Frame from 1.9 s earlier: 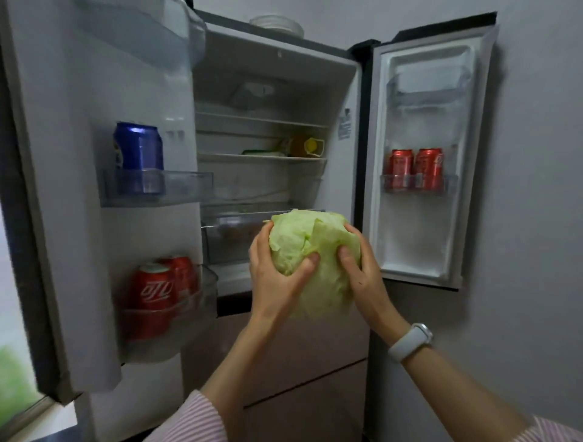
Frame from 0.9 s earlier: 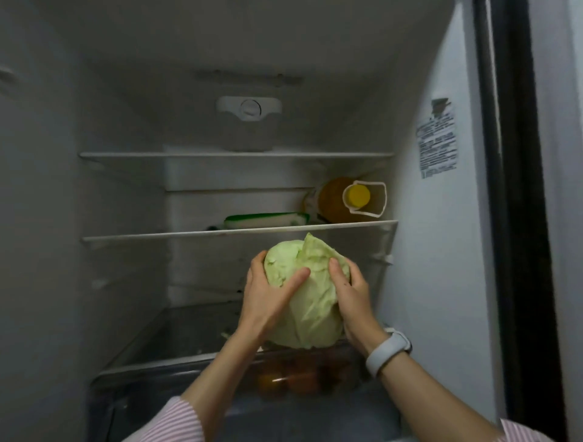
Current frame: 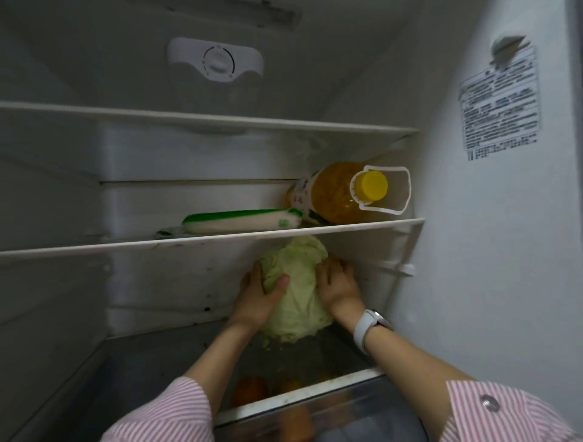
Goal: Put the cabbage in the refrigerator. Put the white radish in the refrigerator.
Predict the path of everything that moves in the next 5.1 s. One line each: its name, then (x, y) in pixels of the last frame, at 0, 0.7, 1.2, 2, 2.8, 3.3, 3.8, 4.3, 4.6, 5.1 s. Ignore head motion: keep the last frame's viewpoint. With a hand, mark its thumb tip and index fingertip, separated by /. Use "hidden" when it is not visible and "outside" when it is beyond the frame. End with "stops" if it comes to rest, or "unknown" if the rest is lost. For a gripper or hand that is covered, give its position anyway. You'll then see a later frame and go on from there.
green cabbage: (295, 290) (291, 305) stops
left hand: (292, 273)/(266, 262) outside unknown
right hand: (319, 264)/(324, 256) outside unknown

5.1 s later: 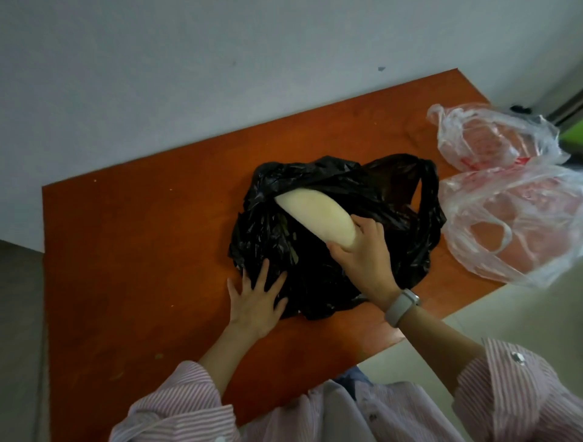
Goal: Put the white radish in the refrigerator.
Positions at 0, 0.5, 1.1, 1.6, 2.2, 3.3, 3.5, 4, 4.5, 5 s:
white radish: (317, 215) (340, 167) (416, 39) outside outside hidden hidden hidden hidden hidden
black plastic bag: (335, 237) (356, 266) (337, 217) (337, 217) hidden hidden hidden hidden hidden hidden
left hand: (287, 295)/(284, 268) (280, 211)/(264, 241) (400, 136)/(356, 17) outside unknown
right hand: (328, 241)/(349, 217) (345, 133)/(369, 93) outside outside outside unknown

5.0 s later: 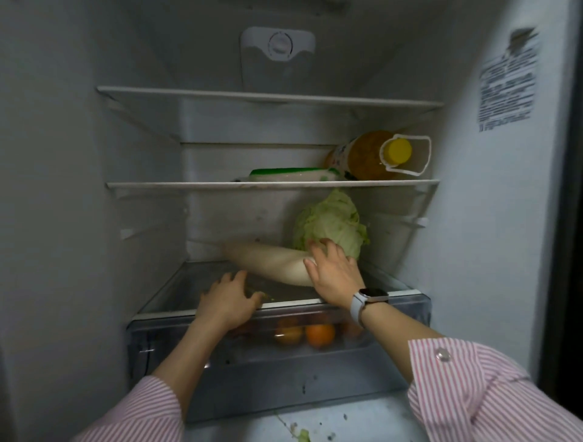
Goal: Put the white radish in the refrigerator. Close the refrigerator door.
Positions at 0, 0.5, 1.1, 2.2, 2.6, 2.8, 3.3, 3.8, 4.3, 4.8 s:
white radish: (276, 263) (267, 282) (267, 282) (267, 282) (267, 282) (267, 282) (267, 282) (267, 282) (267, 282) hidden
left hand: (260, 289)/(245, 271) (401, 440)/(373, 382) unknown
right hand: (306, 257)/(310, 236) outside/(503, 386) unknown

